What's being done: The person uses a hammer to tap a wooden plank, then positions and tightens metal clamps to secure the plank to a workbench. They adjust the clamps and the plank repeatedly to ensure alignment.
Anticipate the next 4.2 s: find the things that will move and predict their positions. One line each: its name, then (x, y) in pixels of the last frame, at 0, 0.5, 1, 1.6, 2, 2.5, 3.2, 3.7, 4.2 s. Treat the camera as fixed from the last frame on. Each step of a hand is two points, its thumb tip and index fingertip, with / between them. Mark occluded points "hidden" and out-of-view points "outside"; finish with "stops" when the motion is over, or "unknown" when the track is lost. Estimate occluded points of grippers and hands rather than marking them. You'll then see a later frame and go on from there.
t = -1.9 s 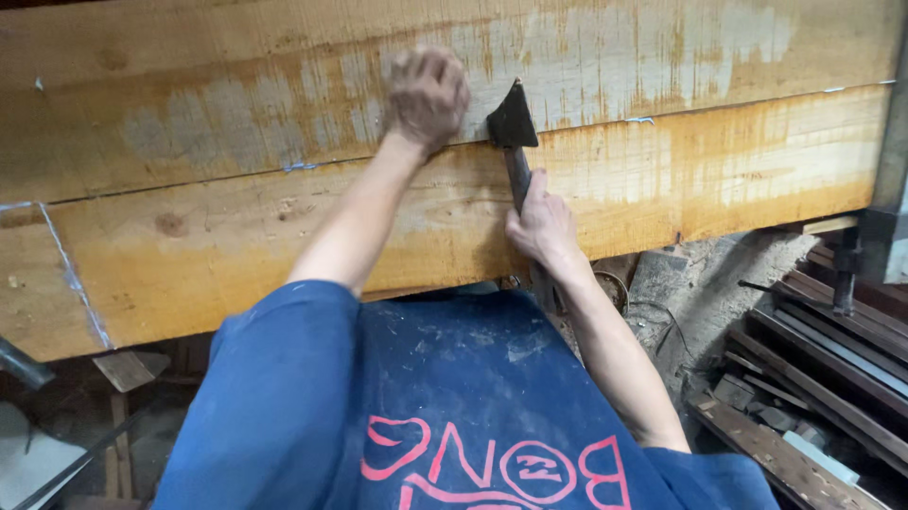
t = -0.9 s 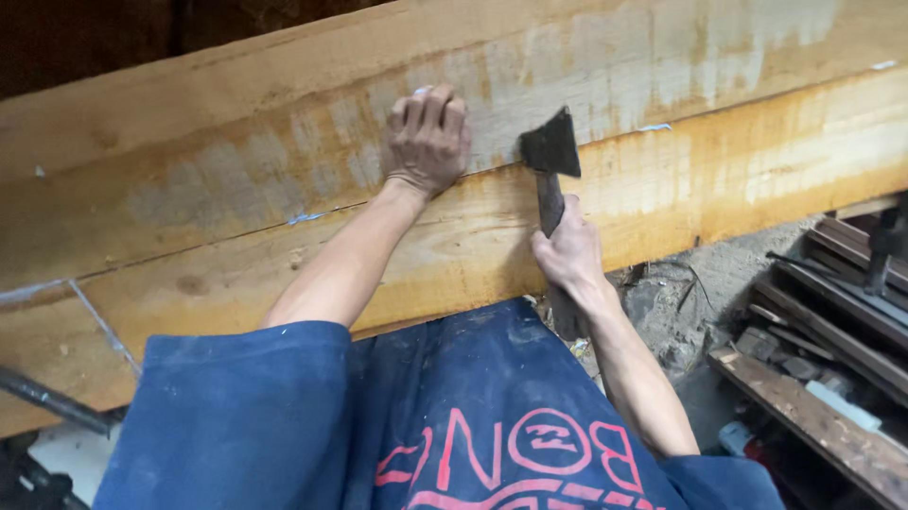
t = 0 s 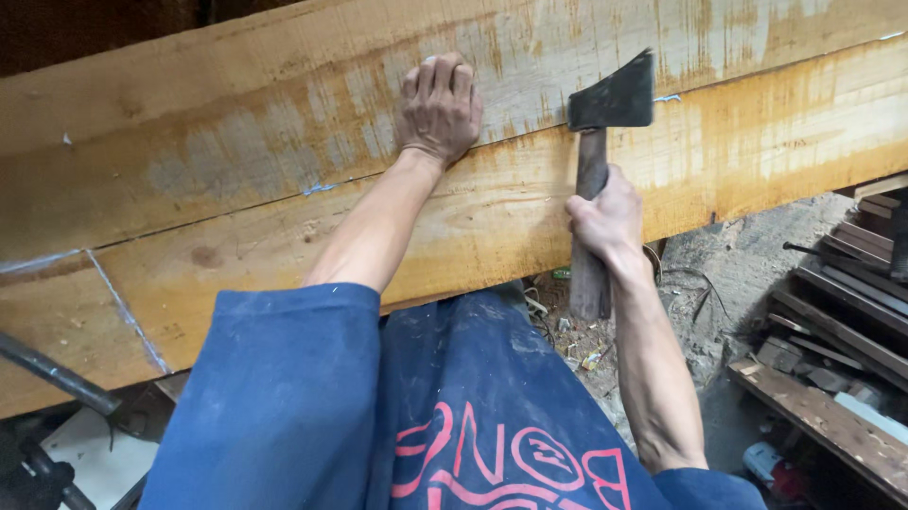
hatchet with wooden handle: (593, 173) (571, 181) (580, 172) (596, 192) outside stops
left hand: (477, 94)/(466, 72) (479, 95)/(470, 66) (476, 79)/(469, 52) (477, 142)/(475, 107) (528, 273)/(525, 264) (571, 354)/(577, 351) (548, 195)/(539, 186) (674, 83)/(672, 71) (730, 17)/(725, 3)
right hand: (576, 199)/(593, 175) (560, 208)/(574, 186) (557, 203)/(563, 188) (598, 277)/(596, 274) (608, 335)/(614, 334) (588, 352)/(592, 347) (576, 173)/(573, 169) (752, 68)/(753, 67) outside

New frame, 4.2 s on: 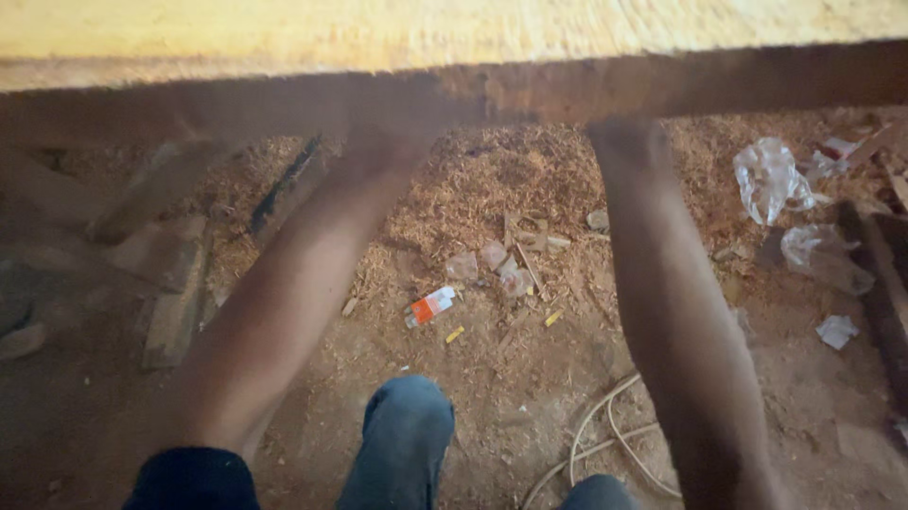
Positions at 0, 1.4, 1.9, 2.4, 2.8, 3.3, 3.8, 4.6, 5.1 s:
left hand: (483, 30)/outside outside unknown
right hand: outside outside outside outside outside outside (490, 254)/(490, 243) (266, 238)/(277, 245) outside

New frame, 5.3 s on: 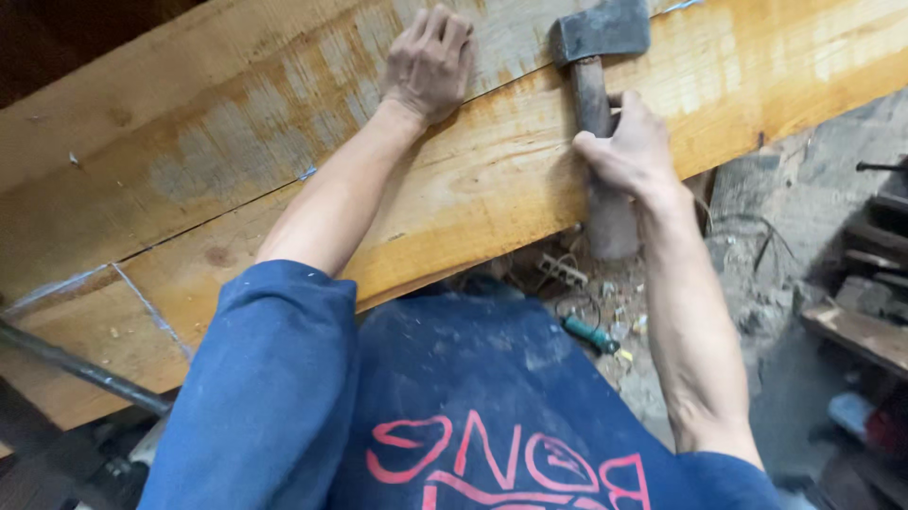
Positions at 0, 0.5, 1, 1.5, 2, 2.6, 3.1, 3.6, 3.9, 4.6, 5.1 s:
hatchet with wooden handle: (596, 120) (577, 122) (544, 105) (549, 104) (604, 107) (607, 125) (675, 74) (675, 74) (675, 74) (675, 74) hidden
left hand: (471, 44)/(463, 35) (463, 43)/(455, 33) (463, 32)/(456, 24) (465, 34)/(459, 24) (469, 59)/(472, 28) (509, 57)/(519, 20) (467, 29)/(476, 7) (663, 289)/(666, 283) (705, 297)/(705, 290) outside outside
right hand: (583, 140)/(608, 102) (555, 144)/(579, 92) (534, 136)/(562, 89) (544, 134)/(571, 96) (582, 136)/(613, 101) (605, 132)/(629, 100) (581, 225)/(577, 249) (605, 351)/(591, 356) (669, 361)/(649, 368) outside outside

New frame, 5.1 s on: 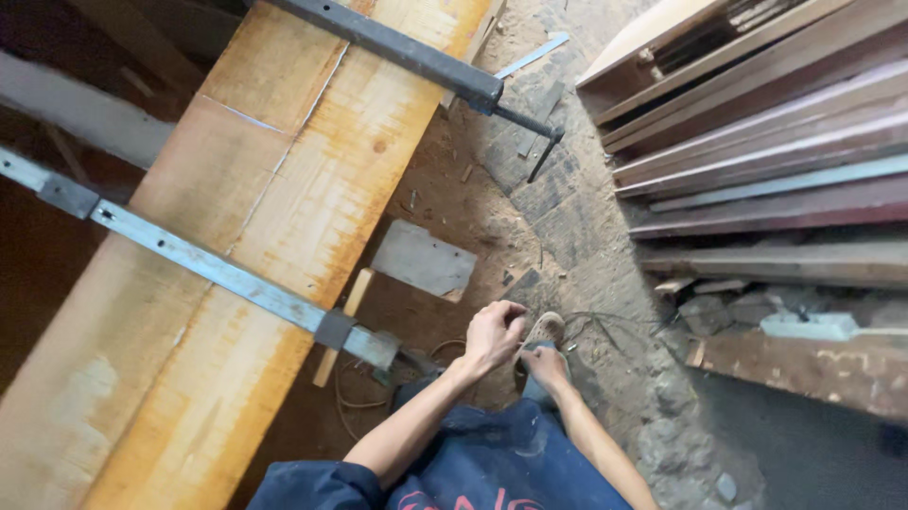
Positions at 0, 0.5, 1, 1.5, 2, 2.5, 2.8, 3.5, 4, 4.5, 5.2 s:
dark steel bar clamp: (383, 42) (383, 42) (383, 42) (327, 34) (349, 29) (378, 65) (364, 44) outside (411, 16) (394, 27) (381, 59)
left hand: (520, 319)/(521, 310) (585, 157)/(561, 156) (537, 60)/(513, 87) (514, 25)/(504, 53) (518, 26)/(508, 46) (539, 22)/(521, 49) (547, 34)/(536, 54) (509, 24)/(493, 54) (441, 49)/(451, 54) (445, 56)/(456, 66) (442, 50)/(452, 63)
right hand: (518, 348)/(528, 360) (596, 197)/(609, 207) (553, 89)/(565, 89) (498, 45)/(504, 56) (508, 53)/(512, 61) (555, 70)/(548, 66) (585, 19)/(581, 11) outside (581, 44)/(552, 73) (552, 145)/(534, 155) (557, 118)/(535, 115)

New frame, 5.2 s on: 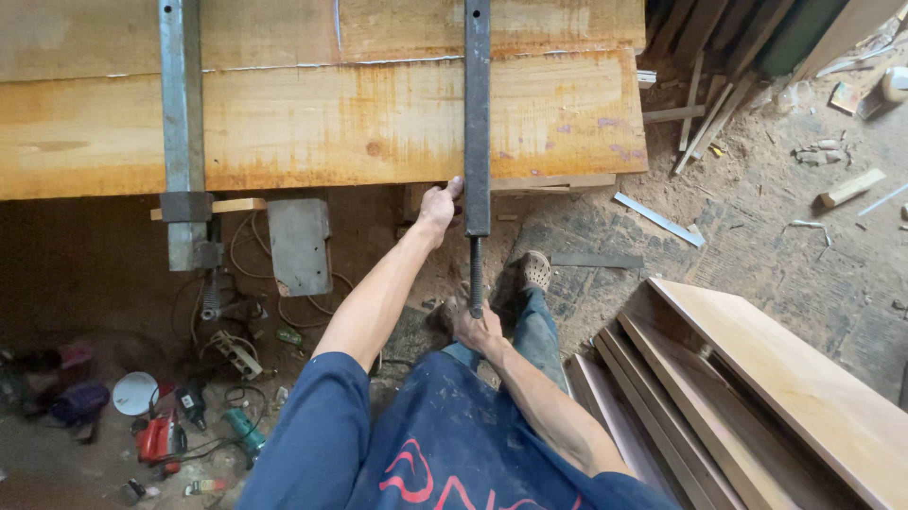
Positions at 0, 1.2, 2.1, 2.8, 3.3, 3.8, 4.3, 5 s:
dark steel bar clamp: (477, 106) (468, 77) (487, 90) (480, 116) (463, 58) (474, 53) outside outside
short wooden block: (536, 184) (543, 163) (564, 165) (576, 105) (432, 155) (408, 174) stops
left hand: (459, 176)/(462, 189) (500, 192)/(452, 162) (519, 197)/(480, 167) (513, 205)/(470, 173) (518, 212)/(479, 185) (522, 208)/(481, 177) (518, 176)/(485, 146) (496, 134)/(480, 108)
right hand: (457, 313)/(456, 289) (531, 153)/(536, 155) (557, 144)/(585, 149) (543, 102)/(623, 89) (398, 147)/(428, 142) outside outside outside

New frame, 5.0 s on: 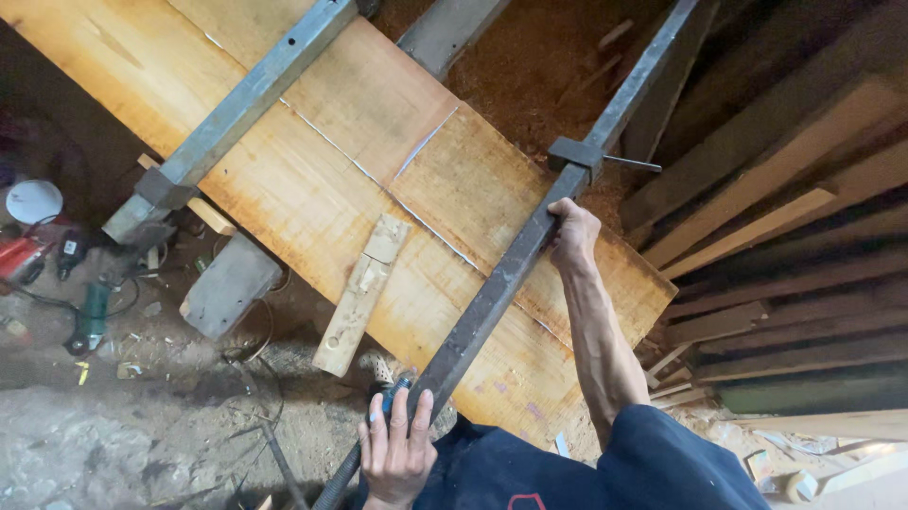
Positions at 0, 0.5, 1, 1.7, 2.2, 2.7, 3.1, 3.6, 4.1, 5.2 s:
dark steel bar clamp: (536, 238) (482, 243) (181, 225) outside outside outside outside outside outside outside
left hand: (411, 416)/(422, 388) (306, 472)/(312, 447) outside outside outside outside outside outside outside outside
right hand: (554, 203)/(559, 215) (514, 205)/(510, 192) (229, 169)/(227, 162) outside outside outside outside outside outside outside

